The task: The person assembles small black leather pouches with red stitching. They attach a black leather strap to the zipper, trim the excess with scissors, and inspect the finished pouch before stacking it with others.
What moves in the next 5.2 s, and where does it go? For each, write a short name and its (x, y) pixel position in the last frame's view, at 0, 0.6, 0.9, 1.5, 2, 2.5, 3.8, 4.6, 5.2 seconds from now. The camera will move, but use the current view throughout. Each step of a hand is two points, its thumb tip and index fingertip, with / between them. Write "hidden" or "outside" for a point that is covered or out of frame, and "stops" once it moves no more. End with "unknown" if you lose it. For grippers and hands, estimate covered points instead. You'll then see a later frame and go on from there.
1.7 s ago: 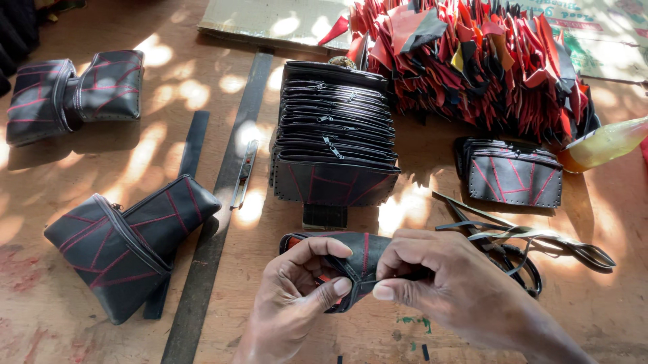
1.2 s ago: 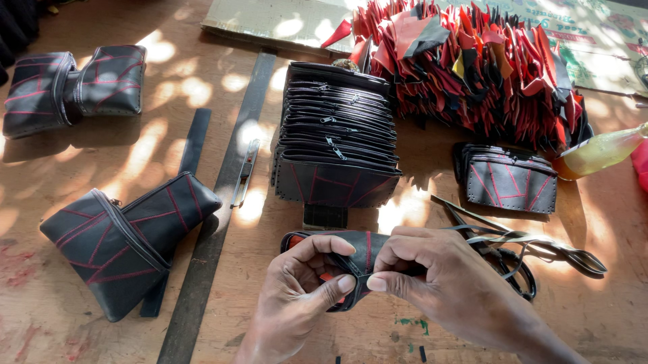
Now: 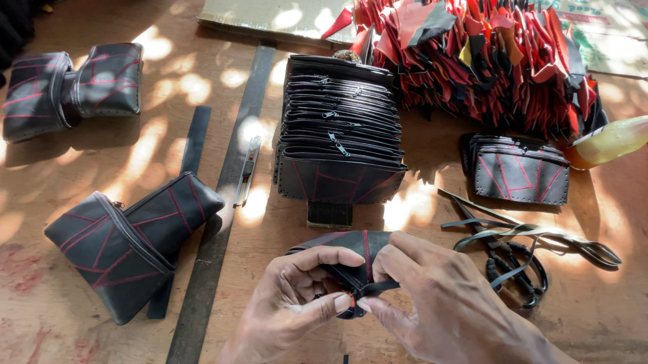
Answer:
black leather pouch with red stitching: (352, 261) (357, 266) (354, 268) (342, 261) (338, 255) (331, 256) (319, 259) (277, 261) (285, 247)
thin black leather strap: (379, 287) (406, 284) (393, 271) (387, 267) (381, 259) (372, 261) (343, 305) (273, 320) (277, 299)
left hand: (350, 300)/(356, 264) (354, 292)/(345, 266) (352, 293)/(343, 267) (350, 278)/(325, 266) (344, 268)/(318, 262) (334, 272)/(307, 266) (305, 323)/(281, 255) (273, 336)/(262, 287) (251, 306)/(273, 275)
right hand: (370, 310)/(384, 282) (418, 302)/(429, 288) (409, 271)/(407, 270) (413, 266)/(411, 262) (408, 256)/(405, 255) (400, 256)/(400, 255) (332, 319)/(338, 312) (278, 323)/(278, 311) (285, 296)/(285, 280)

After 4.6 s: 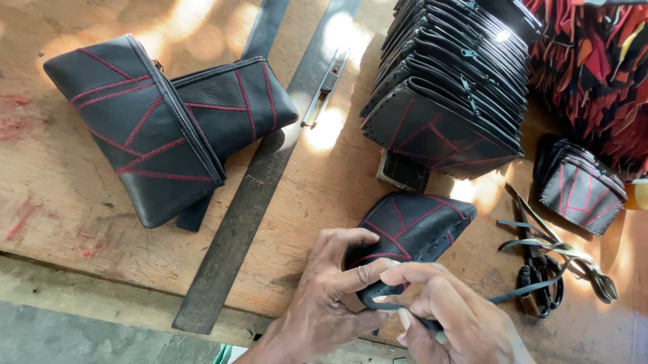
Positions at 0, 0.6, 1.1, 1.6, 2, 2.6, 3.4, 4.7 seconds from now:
black leather pouch with red stitching: (413, 241) (426, 228) (459, 218) (467, 235) (465, 239) (459, 235) (457, 236) (474, 233)
thin black leather strap: (400, 308) (412, 287) (449, 282) (446, 298) (437, 297) (452, 276) (453, 273) (482, 259)
left hand: (384, 320)/(394, 268) (394, 292)/(403, 255) (428, 291)/(435, 253) (428, 308)/(457, 269) (444, 321)/(457, 271) (434, 291)/(436, 224) (427, 291)/(433, 217) (455, 272)/(459, 231)
right hand: (405, 313)/(412, 301) (419, 285)/(411, 264) (456, 279)/(469, 283) (448, 298)/(462, 295) (448, 294)/(463, 295) (454, 284)/(463, 275) (454, 272)/(467, 267) (506, 251)/(518, 250)

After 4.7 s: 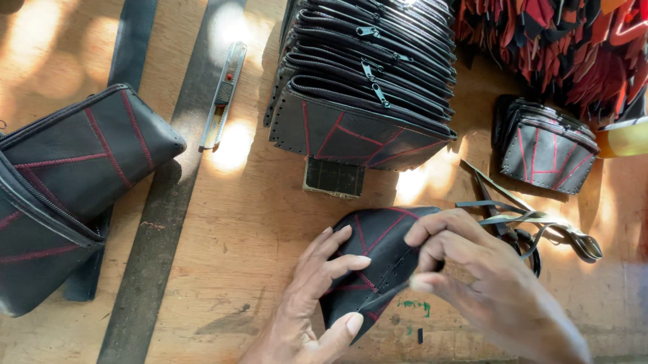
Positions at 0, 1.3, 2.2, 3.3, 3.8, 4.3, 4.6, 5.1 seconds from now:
black leather pouch with red stitching: (380, 263) (381, 268) (388, 315) (390, 306) (421, 298) (425, 284) (419, 278) (469, 305)
thin black leather strap: (390, 295) (394, 287) (407, 313) (411, 295) (450, 278) (453, 257) (444, 251) (495, 307)
left hand: (361, 316)/(364, 263) (358, 312)/(363, 265) (392, 322)/(389, 251) (397, 308)/(390, 246) (435, 283)/(437, 243) (431, 268)/(431, 236) (432, 262)/(435, 232) (465, 347)/(502, 245)
right hand: (413, 284)/(432, 276) (402, 268)/(418, 258) (429, 299)/(453, 290) (427, 281)/(443, 270) (467, 274)/(479, 257) (480, 243)/(479, 234) (459, 232)/(451, 233) (525, 310)/(516, 298)

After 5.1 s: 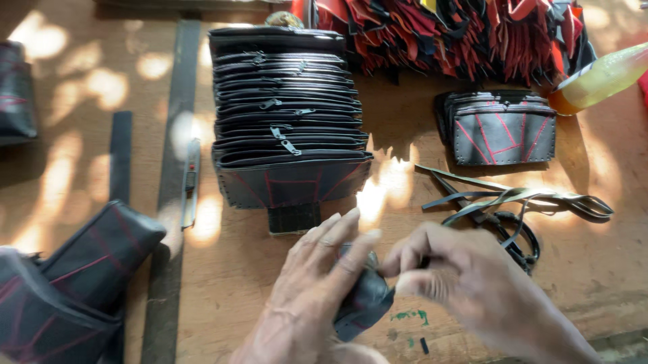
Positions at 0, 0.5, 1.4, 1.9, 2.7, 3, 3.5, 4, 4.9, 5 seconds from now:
black leather pouch with red stitching: (362, 295) outside outside outside outside outside outside outside outside outside
thin black leather strap: (390, 291) outside outside outside outside outside outside outside outside outside
left hand: (372, 334)/(370, 238) outside outside outside outside outside outside outside outside outside
right hand: (407, 287)/(413, 279) outside outside outside outside outside outside outside outside outside

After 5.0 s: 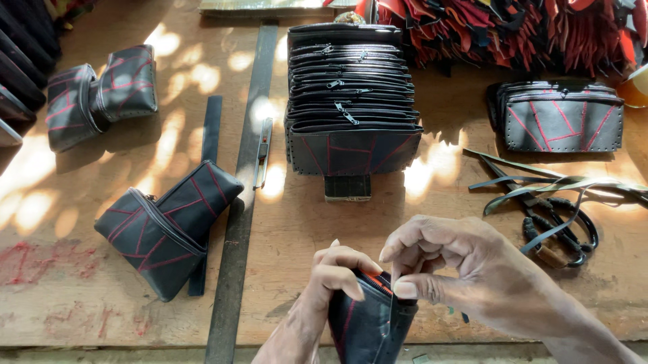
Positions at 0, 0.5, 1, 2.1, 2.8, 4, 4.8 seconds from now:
black leather pouch with red stitching: (369, 320) (365, 313) (369, 313) (359, 306) (360, 314) (538, 209) (514, 260)
thin black leather strap: (391, 326) (386, 317) (396, 323) (384, 313) (386, 320) hidden hidden
left hand: (359, 358)/(346, 299) (370, 351)/(366, 296) (368, 352)/(353, 282) (332, 330)/(338, 290) (335, 352)/(341, 290) (335, 255)/(323, 244) (352, 265)/(354, 243)
right hand: (399, 291)/(390, 264) (405, 283)/(393, 260) (430, 288)/(424, 254) (398, 275)/(387, 247) (409, 294)/(364, 250) (488, 248)/(501, 231) (468, 265)/(466, 243)

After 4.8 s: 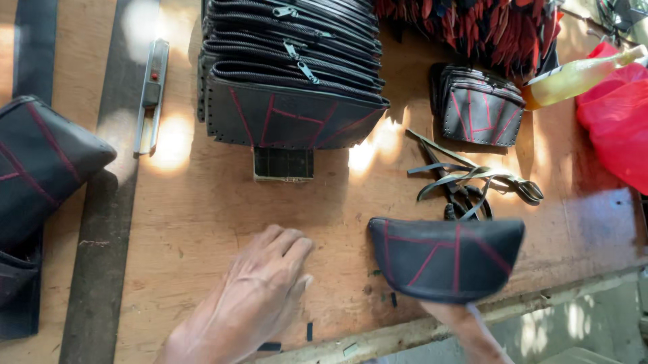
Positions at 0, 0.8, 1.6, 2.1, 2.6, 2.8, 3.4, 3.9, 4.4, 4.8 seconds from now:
black leather pouch with red stitching: (448, 259) (433, 272) (392, 222) (406, 221) (378, 230) (375, 221) (381, 227) (378, 234) (379, 232) (435, 205)
left hand: (303, 283)/(307, 254) (299, 256)/(302, 238) (304, 259)/(306, 237) (299, 280)/(322, 235) (298, 273)/(313, 229) (299, 277)/(312, 230) (299, 264)/(313, 228) (298, 275)/(310, 225) (300, 269)/(312, 226) (302, 276)/(314, 230)
right hand: (405, 261)/(405, 239) (397, 266)/(400, 236) (382, 263)/(375, 229) (396, 247)/(389, 230) (364, 255)/(360, 246) (355, 224)/(353, 216) (382, 232)/(368, 211) (384, 241)/(378, 234) (382, 268)/(374, 256) (417, 227)/(424, 202)

